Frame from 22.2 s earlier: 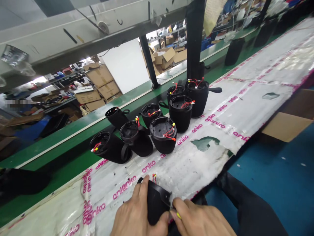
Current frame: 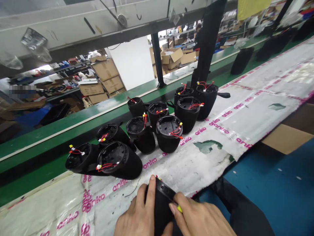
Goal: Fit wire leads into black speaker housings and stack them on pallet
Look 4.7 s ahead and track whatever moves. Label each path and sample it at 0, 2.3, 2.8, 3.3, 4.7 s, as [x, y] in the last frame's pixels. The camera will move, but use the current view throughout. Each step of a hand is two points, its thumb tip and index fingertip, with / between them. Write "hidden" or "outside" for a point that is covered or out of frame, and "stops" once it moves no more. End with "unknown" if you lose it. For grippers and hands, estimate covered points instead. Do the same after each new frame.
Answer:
yellow and black utility knife: [177, 206] hidden [173, 201] [172, 195] [181, 209]

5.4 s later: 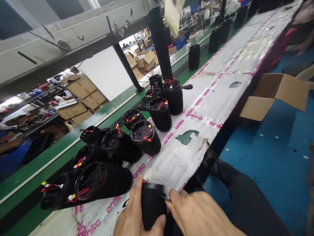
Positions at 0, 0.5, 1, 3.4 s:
yellow and black utility knife: [171, 203] [174, 210] [176, 204] hidden
left hand: [152, 213]/[140, 176] [152, 215]/[143, 177] [154, 204]/[141, 175] unknown
right hand: [173, 200]/[175, 203] [173, 205]/[175, 210] [176, 202]/[175, 208] [171, 205]/[170, 204]

